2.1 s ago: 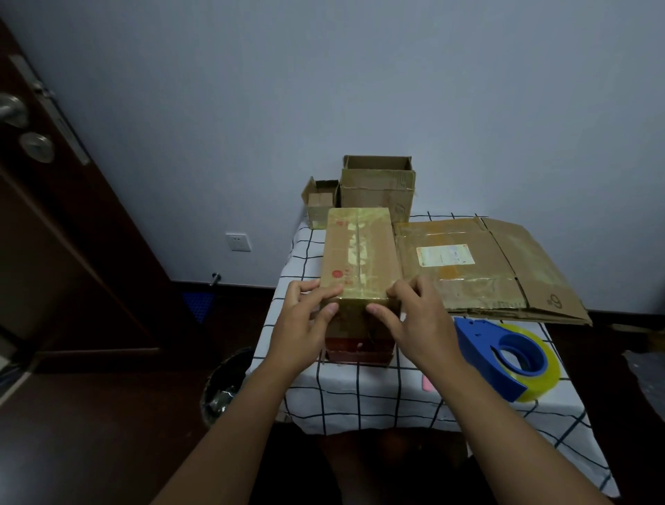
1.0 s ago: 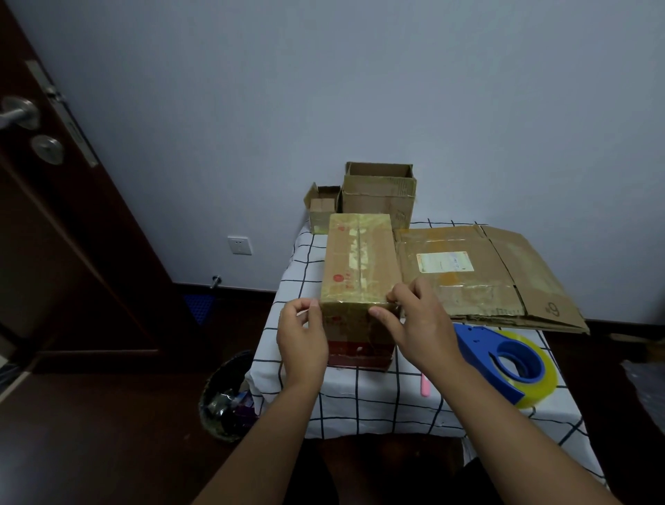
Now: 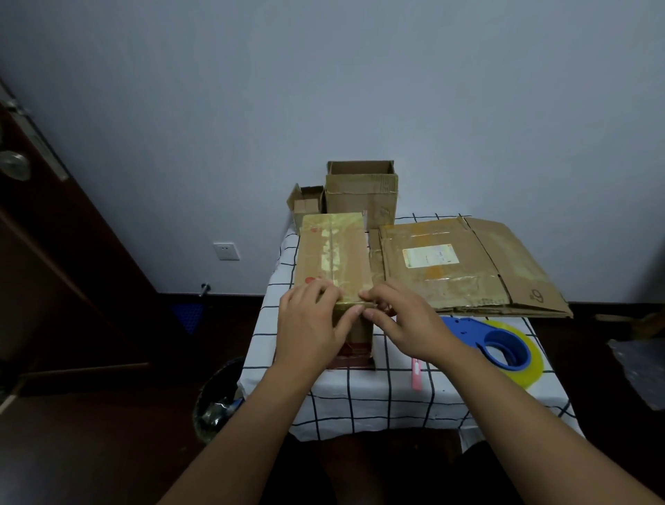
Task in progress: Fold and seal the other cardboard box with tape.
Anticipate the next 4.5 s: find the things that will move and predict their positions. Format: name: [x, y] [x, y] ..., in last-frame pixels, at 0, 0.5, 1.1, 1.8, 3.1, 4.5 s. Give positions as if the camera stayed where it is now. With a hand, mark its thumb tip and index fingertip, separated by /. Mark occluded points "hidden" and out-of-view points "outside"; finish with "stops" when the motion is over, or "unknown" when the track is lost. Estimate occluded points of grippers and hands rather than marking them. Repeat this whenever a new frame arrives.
red and brown cardboard box: [334, 281] [337, 281] [336, 278] [333, 288] [340, 225] [320, 280]
left hand: [357, 305]/[338, 298] [364, 308]/[338, 301] [372, 307]/[337, 301] [323, 283]/[302, 280] [304, 284]/[293, 263] [283, 316]/[296, 309]
right hand: [364, 310]/[359, 297] [377, 310]/[377, 315] [386, 323]/[370, 307] [365, 285]/[375, 320] [379, 265]/[366, 263] [351, 353]/[352, 300]

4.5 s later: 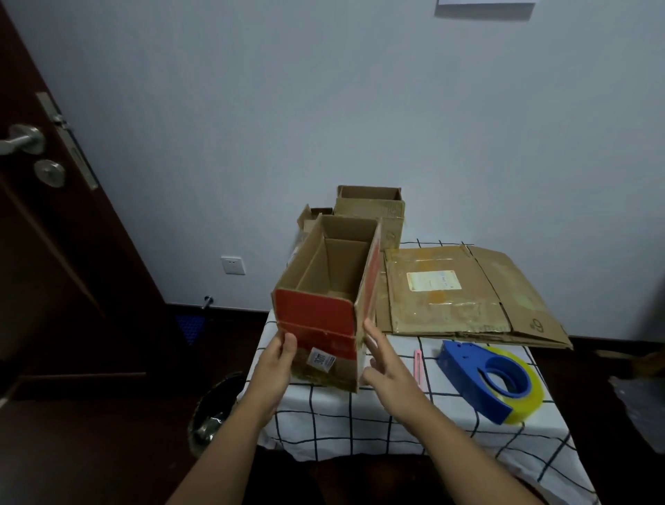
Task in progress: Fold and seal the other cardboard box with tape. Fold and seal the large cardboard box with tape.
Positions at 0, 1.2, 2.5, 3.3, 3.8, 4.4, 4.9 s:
red and brown cardboard box: [330, 297] [334, 278] [462, 184] [456, 197] [455, 208] stops
flattened cardboard box with black lettering: [383, 307] [383, 307] [383, 307] [383, 307] [383, 307] [384, 289] [384, 287]
left hand: [293, 330]/[304, 324] [327, 342]/[286, 312] [430, 220]/[412, 203] [432, 229]/[415, 212] [437, 295]/[420, 275] [438, 335]/[432, 298] [434, 317]/[434, 299]
right hand: [357, 370]/[360, 318] [391, 273]/[395, 245] [496, 199]/[504, 187] [478, 225]/[492, 206] [468, 293]/[476, 273] [471, 333]/[460, 304] [475, 330]/[461, 297]

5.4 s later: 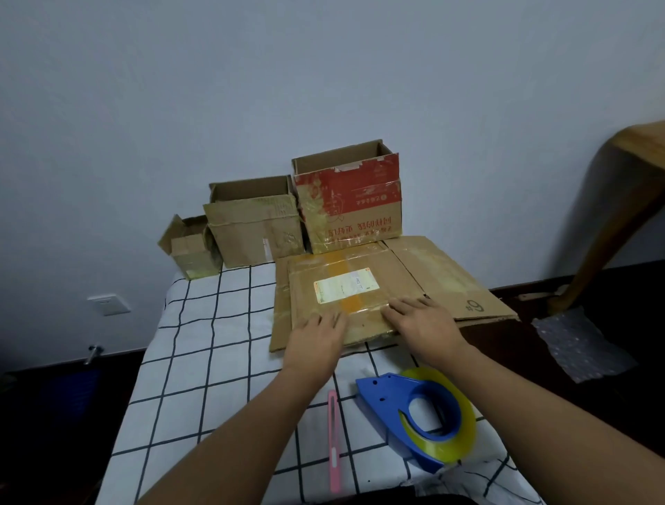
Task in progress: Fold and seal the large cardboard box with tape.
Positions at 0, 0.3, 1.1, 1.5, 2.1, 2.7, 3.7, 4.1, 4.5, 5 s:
large brown cardboard box marked 6#: [380, 287] [384, 287] [380, 315] [377, 321] [377, 321] [376, 317] [368, 251] [187, 225] [141, 301] [44, 322]
flattened cardboard box with black lettering: [282, 307] [280, 308] [280, 312] [335, 409] stops
left hand: [333, 340]/[339, 309] [329, 333]/[342, 309] [354, 342]/[347, 300] [331, 247]/[316, 238] [325, 240]/[303, 233] [359, 326]/[351, 287] [266, 245]/[271, 227] outside [48, 326]/outside [4, 309]/[16, 294]
right hand: [397, 320]/[382, 302] [395, 331]/[382, 308] [389, 318]/[382, 298] [388, 242]/[391, 233] [377, 224]/[388, 215] [370, 296]/[369, 269] [397, 283]/[393, 232] [315, 221]/[303, 209] [224, 294]/[241, 273] [6, 435]/outside

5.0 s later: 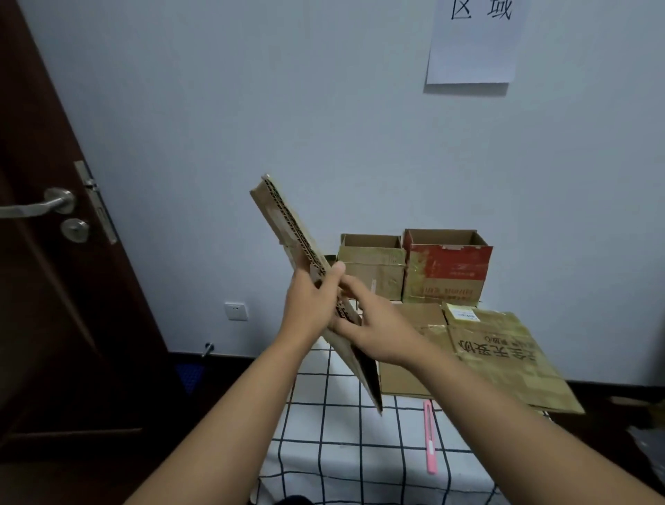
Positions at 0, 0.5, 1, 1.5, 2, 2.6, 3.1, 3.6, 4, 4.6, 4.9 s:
large brown cardboard box marked 6#: [317, 281] [349, 350] [352, 353] [347, 343] [343, 353] [335, 352] [327, 347] [342, 336] stops
left hand: [345, 262]/[331, 261] [340, 279]/[330, 273] [333, 289]/[342, 302] [303, 281]/[304, 285] [282, 284]/[275, 261] [241, 274]/[271, 290] [242, 282]/[268, 288] [295, 316]/[263, 300] [287, 316]/[279, 301] [281, 313]/[266, 294] [282, 320]/[261, 289]
right hand: [326, 318]/[323, 276] [351, 285]/[332, 283] [361, 294]/[348, 312] [392, 276]/[385, 296] [413, 273]/[405, 267] [395, 363]/[414, 342] [398, 298]/[394, 290] [436, 284]/[414, 285] [428, 306]/[392, 293] [396, 307]/[417, 283] [398, 303]/[413, 278]

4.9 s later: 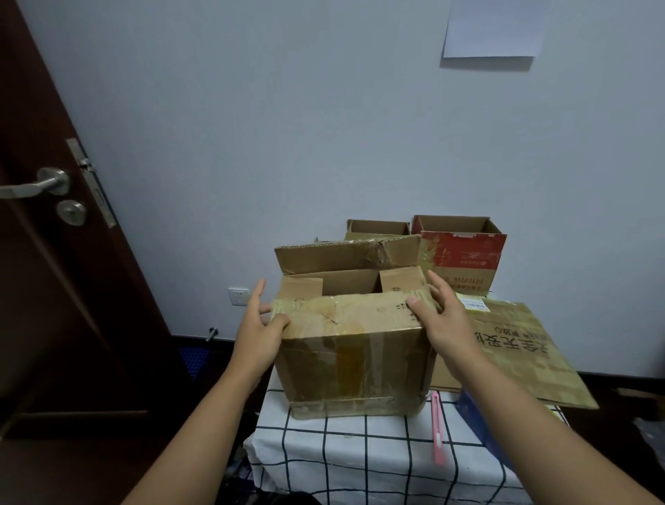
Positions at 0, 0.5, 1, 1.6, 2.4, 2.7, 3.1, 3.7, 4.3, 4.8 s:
large brown cardboard box marked 6#: [351, 331] [356, 337] [357, 342] [355, 341] [372, 355] [371, 356] [367, 357] [351, 353] stops
blue tape dispenser with yellow tape: [483, 429] [483, 429] [483, 429] [483, 429] [528, 432] [524, 427] [554, 341] [390, 302] [372, 292] [367, 293]
left hand: [286, 310]/[265, 277] [329, 286]/[320, 248] [337, 311]/[332, 291] [363, 348]/[339, 295] [366, 344]/[338, 293] [365, 344]/[338, 292] [366, 345]/[340, 294] [324, 288]/[328, 268] [319, 289]/[334, 269] [316, 282]/[326, 283]
right hand: [409, 295]/[426, 269] [413, 309]/[431, 282] [392, 309]/[406, 271] [385, 321]/[390, 282] [501, 442]/[509, 438] [490, 433]/[506, 424] [501, 338]/[521, 336] [384, 312]/[389, 281] [380, 320]/[385, 283] [381, 315]/[381, 279]

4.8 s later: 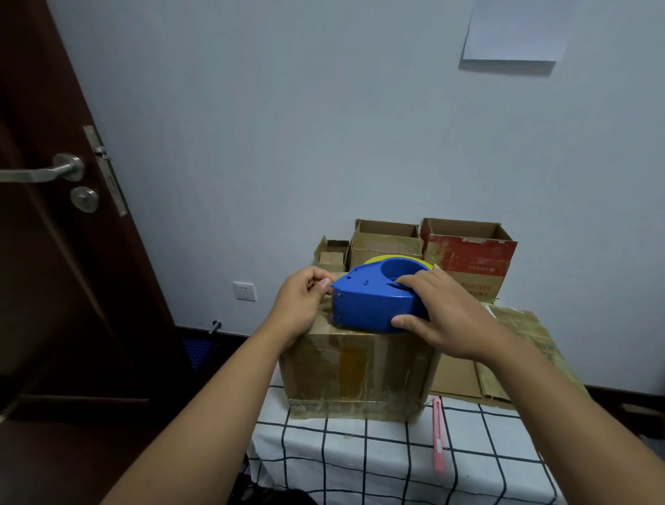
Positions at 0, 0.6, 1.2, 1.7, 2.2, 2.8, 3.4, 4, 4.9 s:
blue tape dispenser with yellow tape: [384, 293] [371, 285] [371, 262] [380, 272] [373, 277] [355, 273] [375, 267] [387, 273] [383, 279]
left hand: [325, 280]/[335, 281] [320, 283]/[328, 273] [317, 283]/[319, 266] [318, 277]/[314, 253] [311, 281]/[314, 266] [262, 281]/[262, 269] [285, 279]/[273, 261] [269, 293]/[264, 282] [283, 316]/[266, 295]
right hand: [390, 316]/[391, 280] [375, 324]/[368, 248] [349, 261]/[337, 223] [362, 266]/[351, 241] [340, 274]/[332, 249] [337, 268]/[324, 236] [353, 265]/[335, 237] [360, 274]/[342, 248] [357, 278]/[339, 252]

